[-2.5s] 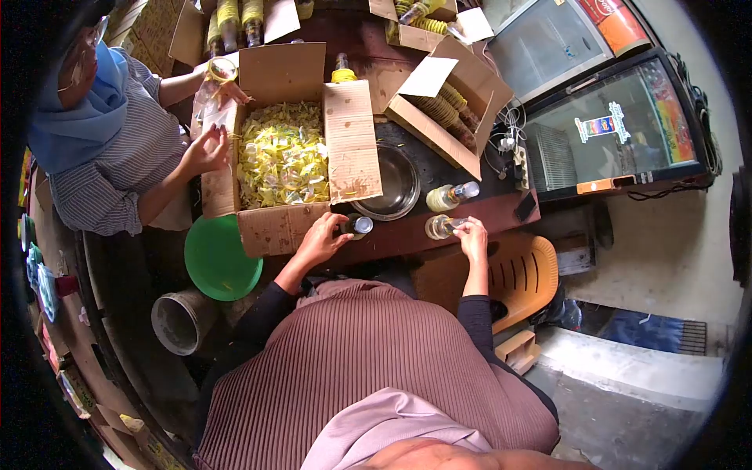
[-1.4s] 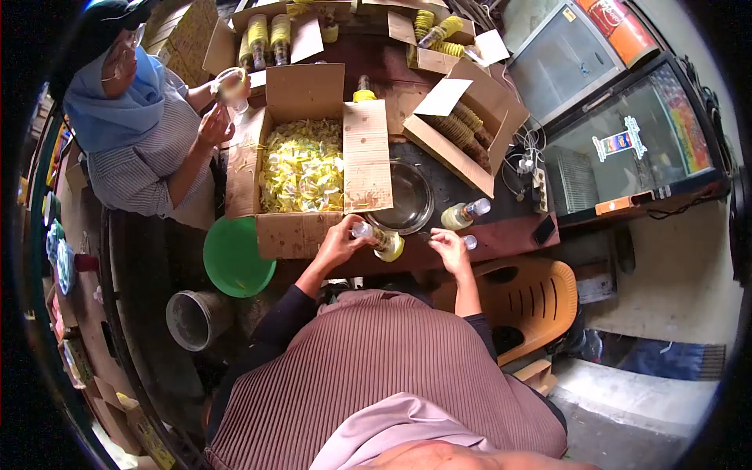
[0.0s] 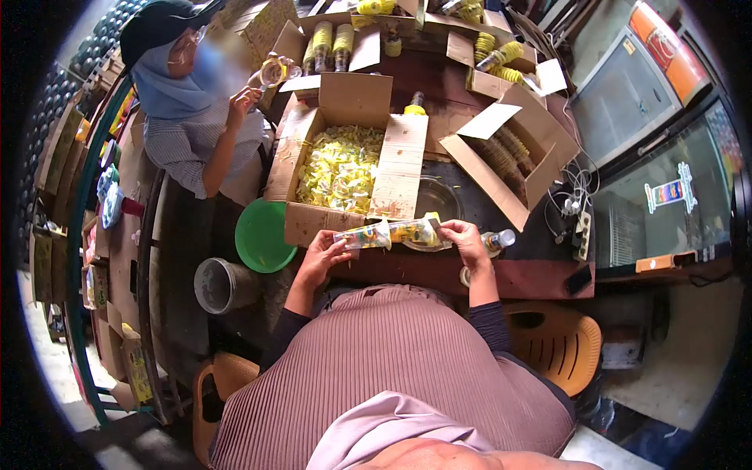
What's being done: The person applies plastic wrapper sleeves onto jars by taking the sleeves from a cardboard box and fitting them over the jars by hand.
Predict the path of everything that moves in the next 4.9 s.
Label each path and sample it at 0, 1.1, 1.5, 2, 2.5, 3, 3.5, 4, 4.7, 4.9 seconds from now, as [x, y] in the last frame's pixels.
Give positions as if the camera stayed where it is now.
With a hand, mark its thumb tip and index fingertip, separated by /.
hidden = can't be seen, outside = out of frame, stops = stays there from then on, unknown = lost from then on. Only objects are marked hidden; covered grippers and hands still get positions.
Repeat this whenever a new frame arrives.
clear plastic cup with yellow rim: [364, 236] [341, 221] [338, 224] [313, 193] [316, 194] [325, 209] [332, 201] [340, 202] [353, 209] [353, 207]
stack of yellow-rimmed plastic cups: [417, 231] [386, 270] [382, 265] [383, 241] [375, 233] stops
small knife: hidden hidden hidden hidden [389, 240] [346, 209] [358, 199] [364, 207] [373, 214] [370, 211]
left hand: [343, 240]/[340, 236] [326, 240]/[332, 230] [330, 241]/[333, 228] [315, 225]/[314, 193] [316, 213]/[316, 192] [319, 226]/[318, 205] [331, 218]/[325, 188] [339, 216]/[334, 188] [357, 225]/[351, 195] [351, 222]/[348, 198]
right hand: [439, 230]/[437, 228] [399, 261]/[399, 261] [392, 260]/[393, 260] [387, 247]/[391, 244] [394, 248]/[397, 245] [350, 217]/[351, 212] [363, 204]/[364, 199] [372, 211]/[369, 202] [385, 227]/[378, 217] [380, 221]/[377, 215]

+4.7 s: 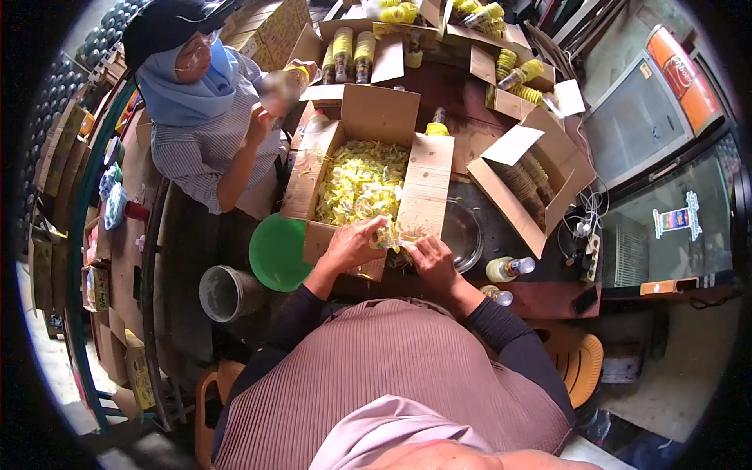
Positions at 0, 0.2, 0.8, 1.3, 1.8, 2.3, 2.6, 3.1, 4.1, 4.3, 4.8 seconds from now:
clear plastic cup with yellow rim: [383, 236] [381, 232] [372, 230] [317, 243] [308, 268] [301, 289] [298, 300] [322, 279] [322, 272] stops
small knife: [403, 242] [399, 239] [412, 225] [406, 260] [405, 270] hidden hidden hidden hidden hidden hidden
left hand: [387, 253]/[381, 221] [379, 249]/[375, 222] [374, 243]/[370, 212] [337, 260]/[322, 234] [304, 366]/[291, 360] [302, 339]/[286, 330] [309, 307]/[294, 298] [331, 286]/[321, 279] [334, 280]/[322, 270] stops
right hand: [415, 256]/[409, 246] [409, 249]/[407, 243] [416, 232]/[417, 228] [416, 264]/[417, 259] [413, 275]/[415, 270] [412, 283]/[413, 277] [406, 277]/[410, 273] [398, 230]/[413, 208] [364, 257]/[356, 249] [356, 237]/[354, 224] [394, 220]/[400, 200]

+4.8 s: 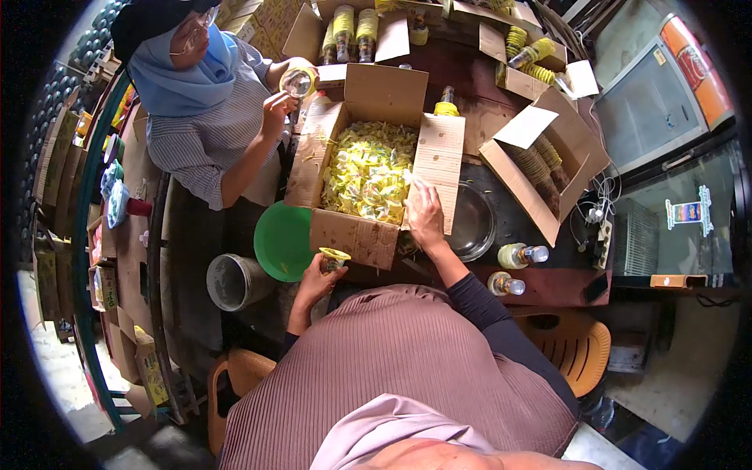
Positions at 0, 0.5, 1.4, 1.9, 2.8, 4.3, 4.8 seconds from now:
clear plastic cup with yellow rim: [333, 260] [340, 238] [348, 231] [356, 223] [358, 227] [376, 244] [359, 230]
left hand: [344, 268]/[332, 259] [351, 246]/[338, 234] [361, 244]/[344, 231] [365, 235]/[351, 225] [372, 243]/[354, 214] [387, 267]/[383, 239] [376, 246]/[356, 220]
right hand: [403, 207]/[409, 186] [402, 211]/[412, 187] [465, 221]/[464, 224] [461, 244]/[460, 235] [418, 263]/[420, 265] [383, 227]/[389, 231] [412, 176]/[410, 179]

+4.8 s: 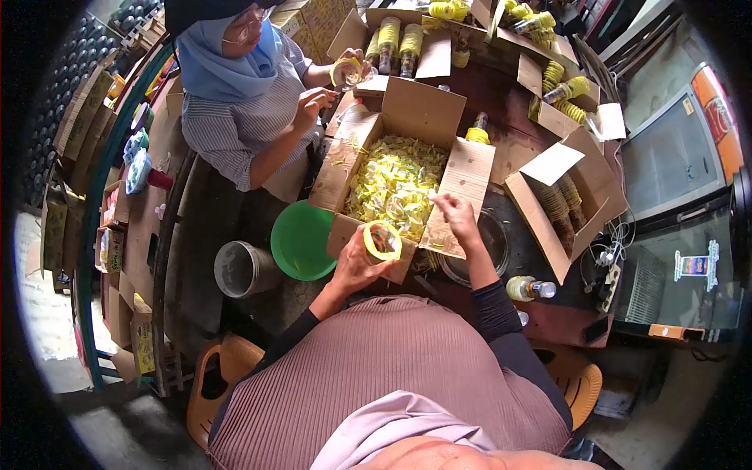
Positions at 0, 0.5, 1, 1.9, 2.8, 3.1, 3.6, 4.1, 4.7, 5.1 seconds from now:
clear plastic cup with yellow rim: [381, 242] [385, 240] [383, 252] [383, 236] [379, 251] [385, 250] [376, 245] [381, 268] [377, 270] [378, 257]
small knife: [425, 286] [425, 286] [425, 286] [425, 286] [425, 286] [425, 286] [425, 286] [425, 285] [428, 294] [407, 263]
left hand: [394, 259]/[379, 231] [394, 256]/[379, 225] [394, 276]/[390, 248] [392, 256]/[374, 224] [389, 278]/[385, 244] [396, 265]/[386, 241] [390, 260]/[377, 240] [388, 282]/[380, 260] [383, 284]/[374, 256] [384, 272]/[375, 247]
right hand: [438, 198]/[436, 200] [391, 234]/[404, 220] [384, 248]/[394, 240] [417, 204]/[427, 187] [382, 241]/[392, 239] [401, 216]/[401, 223] [432, 263]/[431, 254] [435, 294]/[436, 292] [435, 292]/[436, 290] [426, 274]/[421, 266]

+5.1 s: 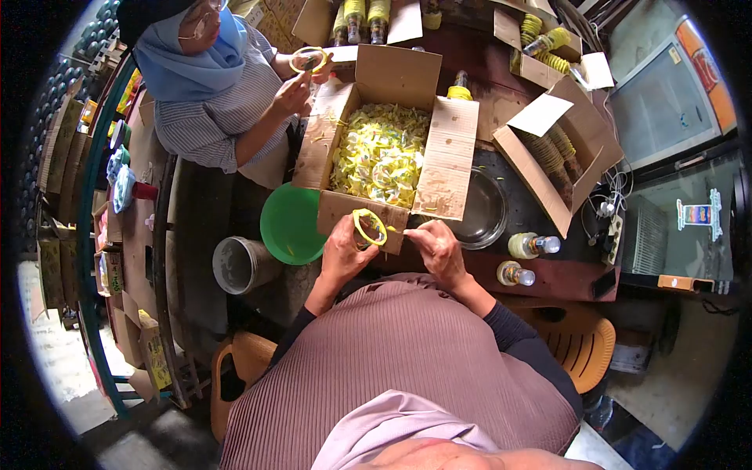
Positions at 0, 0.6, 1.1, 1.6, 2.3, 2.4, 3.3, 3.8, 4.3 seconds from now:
clear plastic cup with yellow rim: [368, 229] [378, 208] [370, 210] [370, 212] [375, 204] [373, 204] [381, 206] stops
small knife: [399, 231] [395, 217] [394, 205] [397, 206] [389, 211] [390, 212] [400, 202] [399, 210] [406, 196]
left hand: [376, 244]/[363, 219] [383, 222]/[370, 199] [379, 210]/[376, 206] [378, 212]/[370, 196] [381, 219]/[369, 193] [380, 219]/[366, 191] [389, 218]/[380, 198] [395, 222]/[384, 203] [390, 204]/[387, 195]
right hand: [421, 240]/[414, 232] [406, 226]/[399, 217] [404, 214]/[398, 207] [407, 207]/[407, 198] [413, 219]/[405, 212] [410, 223]/[400, 216] [415, 213]/[410, 208] [416, 219]/[409, 213] [417, 200]/[414, 197]

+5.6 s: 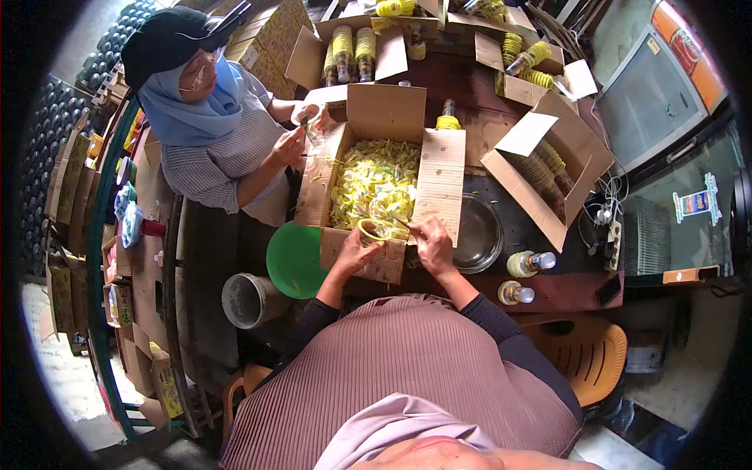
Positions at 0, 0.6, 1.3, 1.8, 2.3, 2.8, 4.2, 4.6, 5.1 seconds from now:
clear plastic cup with yellow rim: [370, 234] [380, 238] [384, 249] [347, 251] [352, 245] [361, 243] [362, 249] [362, 242] [380, 251]
small knife: [403, 223] [417, 223] [414, 228] [421, 232] [413, 225] [418, 225] [419, 231] [388, 234] [389, 236]
left hand: [381, 243]/[372, 227] [388, 252]/[378, 230] [398, 264]/[389, 242] [365, 260]/[352, 239] [369, 255]/[350, 231] [369, 247]/[346, 221] [368, 254]/[361, 240] [370, 249]/[365, 244] [381, 251]/[377, 247]
right hand: [415, 234]/[412, 229] [416, 229]/[422, 220] [399, 237]/[404, 245] [474, 189]/[470, 198] [413, 220]/[414, 206] [427, 230]/[433, 218] [433, 234]/[435, 231] [400, 242]/[397, 233] [398, 242]/[397, 235]

